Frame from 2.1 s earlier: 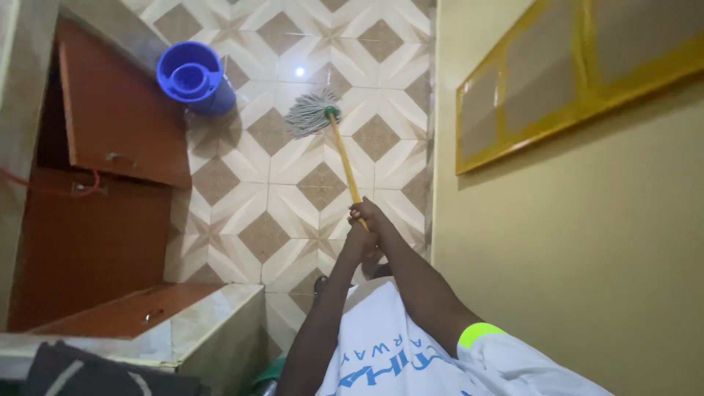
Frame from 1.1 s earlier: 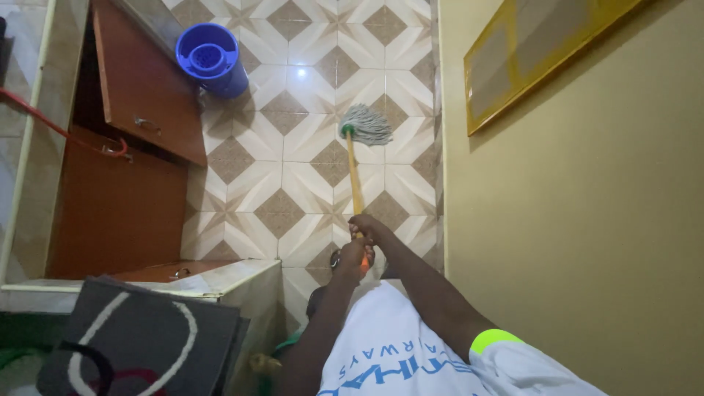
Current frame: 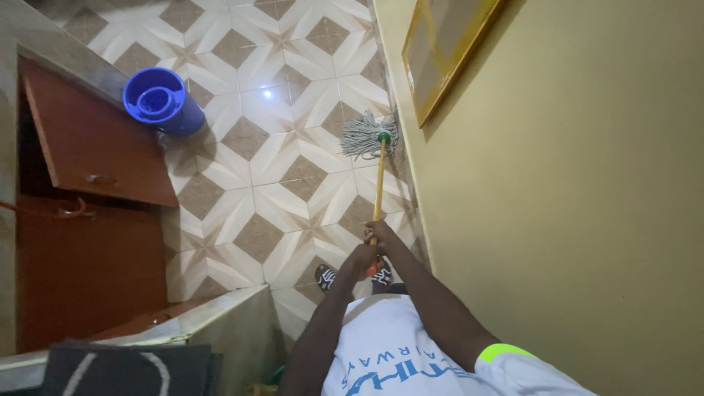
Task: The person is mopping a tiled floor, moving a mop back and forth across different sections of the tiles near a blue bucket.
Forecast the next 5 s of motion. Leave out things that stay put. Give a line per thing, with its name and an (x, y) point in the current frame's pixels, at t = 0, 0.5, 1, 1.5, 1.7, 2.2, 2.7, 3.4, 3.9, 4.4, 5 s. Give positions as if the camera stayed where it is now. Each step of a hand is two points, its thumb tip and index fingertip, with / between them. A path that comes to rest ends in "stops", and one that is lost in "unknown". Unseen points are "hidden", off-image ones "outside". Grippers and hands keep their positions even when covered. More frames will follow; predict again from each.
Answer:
string mop with yellow handle: (381, 176) (352, 208) (283, 213) (278, 178) (313, 151) (359, 147) (288, 175) (284, 217) (374, 202) (362, 238) (271, 300)
left hand: (384, 249)/(381, 247) (340, 289)/(342, 291) (340, 283)/(342, 287) (357, 240)/(352, 233) (368, 227)/(364, 221) (347, 212)/(348, 216) (340, 225)/(341, 230) (366, 252)/(366, 256) (402, 272)/(399, 273) (377, 309)/(367, 308) (346, 329)/(338, 333)
right hand: (362, 219)/(364, 222) (327, 265)/(339, 254) (313, 275)/(317, 244) (319, 231)/(322, 207) (330, 204)/(336, 194) (331, 202)/(341, 195) (326, 231)/(325, 203) (325, 260)/(334, 259) (371, 253)/(376, 261) (354, 288)/(359, 295) (313, 334)/(320, 338)

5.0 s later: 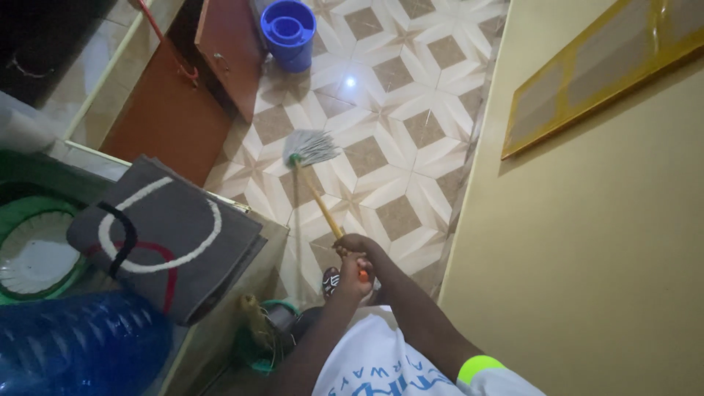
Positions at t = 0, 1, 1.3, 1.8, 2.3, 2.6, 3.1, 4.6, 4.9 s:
string mop with yellow handle: (316, 196) (440, 222) (412, 224) (326, 207) (304, 181) (313, 146) (395, 132) (390, 133) (411, 152)
left hand: (363, 252)/(354, 252) (426, 276)/(416, 278) (376, 254)/(372, 258) (319, 268)/(319, 274) (345, 236)/(337, 225) (355, 199)/(340, 189) (376, 189)/(370, 180) (392, 189)/(381, 173) (381, 192)/(376, 192)
right hand: (330, 246)/(336, 250) (412, 253)/(410, 260) (377, 237)/(375, 240) (314, 246)/(315, 244) (312, 217)/(311, 222) (330, 188)/(325, 193) (369, 166)/(373, 166) (377, 157)/(378, 159) (375, 173)/(386, 175)

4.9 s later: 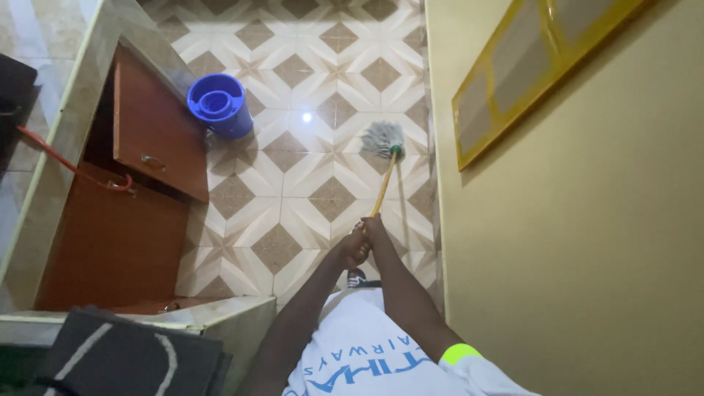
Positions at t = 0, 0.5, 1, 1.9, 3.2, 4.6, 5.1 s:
string mop with yellow handle: (386, 181) (337, 219) (303, 257) (421, 228) (352, 268) (368, 197) (319, 226)
left hand: (372, 232)/(367, 233) (347, 281)/(340, 278) (376, 299)/(352, 293) (398, 284)/(401, 302) (386, 351)/(370, 327) (395, 274)/(380, 269) (385, 271)/(364, 269)
right hand: (359, 214)/(370, 210) (330, 265)/(338, 246) (334, 282)/(339, 295) (396, 277)/(406, 263) (354, 309)/(353, 316) (367, 265)/(366, 262) (350, 271)/(349, 252)

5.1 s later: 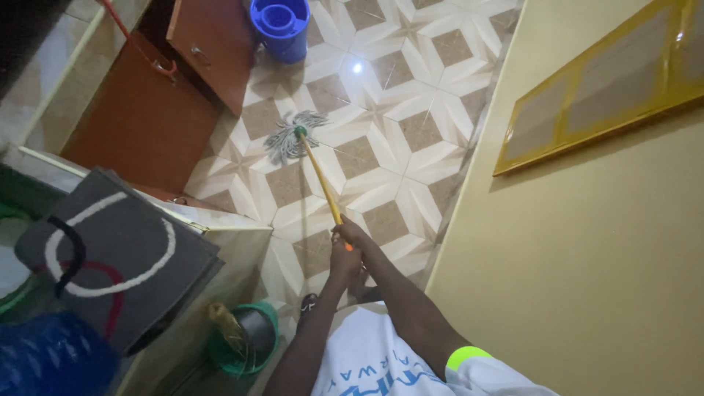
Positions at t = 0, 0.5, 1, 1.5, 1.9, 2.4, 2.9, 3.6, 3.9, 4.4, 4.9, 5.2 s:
string mop with yellow handle: (317, 171) (367, 175) (410, 219) (424, 185) (389, 151) (329, 144) (399, 151) (333, 182) (280, 193) (351, 165) (411, 169) (382, 134)
left hand: (359, 240)/(341, 230) (376, 263)/(361, 243) (366, 280)/(364, 263) (382, 233)/(382, 217) (370, 231)/(355, 215) (365, 218)/(343, 205) (389, 225)/(380, 211) (319, 272)/(318, 270) (323, 278)/(319, 274) (376, 249)/(371, 242) (372, 221)/(367, 219) (356, 200)/(351, 201)
right hand: (328, 227)/(336, 210) (355, 237)/(357, 228) (365, 247)/(360, 250) (378, 208)/(375, 209) (348, 209)/(347, 211) (337, 203)/(339, 191) (373, 200)/(381, 191) (313, 244)/(331, 226) (294, 259)/(305, 238) (349, 219)/(355, 224) (369, 195)/(364, 200) (350, 176)/(348, 181)

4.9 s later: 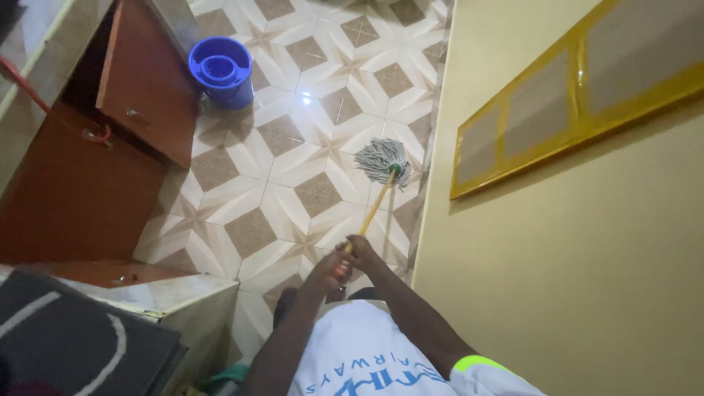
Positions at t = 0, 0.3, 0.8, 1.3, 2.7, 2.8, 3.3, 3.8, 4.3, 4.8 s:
string mop with yellow handle: (380, 198) (346, 168) (296, 108) (345, 103) (318, 147) (340, 159) (394, 211) (310, 210) (312, 224) (399, 240)
left hand: (351, 256)/(346, 255) (332, 238)/(328, 239) (323, 165)/(319, 171) (329, 154)/(329, 152) (358, 217)/(353, 213) (371, 228)/(363, 219) (359, 262)/(357, 261) (317, 286)/(311, 283) (362, 290)/(350, 286) (388, 305)/(384, 305)
right hand: (344, 229)/(340, 235) (322, 214)/(320, 220) (297, 152)/(298, 153) (322, 119)/(322, 122) (333, 202)/(340, 193) (346, 205)/(350, 201) (354, 242)/(362, 242) (297, 266)/(305, 262) (330, 278)/(336, 282) (370, 277)/(373, 280)

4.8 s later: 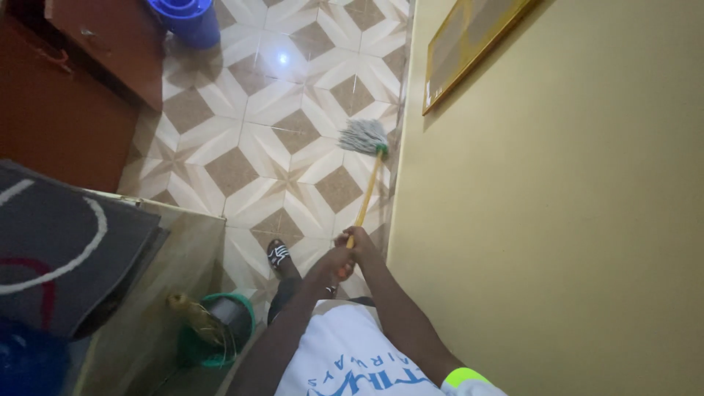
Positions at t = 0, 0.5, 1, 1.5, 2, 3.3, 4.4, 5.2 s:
string mop with yellow handle: (370, 189) (309, 192) (208, 201) (271, 146) (346, 146) (271, 57) (266, 104) (258, 157)
left hand: (358, 252)/(355, 252) (297, 273)/(293, 274) (279, 250)/(274, 252) (288, 215)/(286, 215) (316, 184)/(315, 189) (286, 119)/(295, 128) (252, 173)/(256, 181) (293, 215)/(301, 224)
right hand: (341, 226)/(344, 229) (286, 249)/(286, 251) (239, 249)/(243, 253) (263, 186)/(265, 190) (320, 165)/(316, 169) (279, 107)/(279, 111) (251, 151)/(247, 161) (278, 202)/(277, 210)

